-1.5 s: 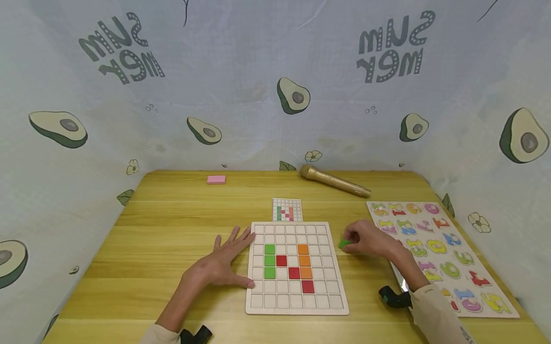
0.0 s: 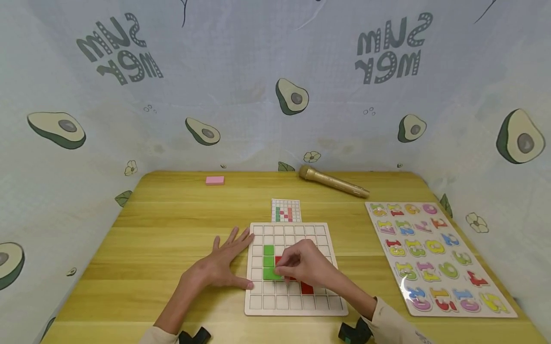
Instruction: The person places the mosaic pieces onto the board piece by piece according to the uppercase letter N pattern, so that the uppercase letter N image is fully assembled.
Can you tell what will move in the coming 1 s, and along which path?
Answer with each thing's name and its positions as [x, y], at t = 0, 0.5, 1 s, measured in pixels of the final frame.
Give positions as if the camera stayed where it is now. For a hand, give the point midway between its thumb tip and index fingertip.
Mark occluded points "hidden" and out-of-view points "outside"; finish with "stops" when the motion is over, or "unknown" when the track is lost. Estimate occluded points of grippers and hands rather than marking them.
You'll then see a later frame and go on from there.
green square mosaic tile: [277, 273] [269, 284] hidden
right hand: [285, 277] [278, 286] unknown

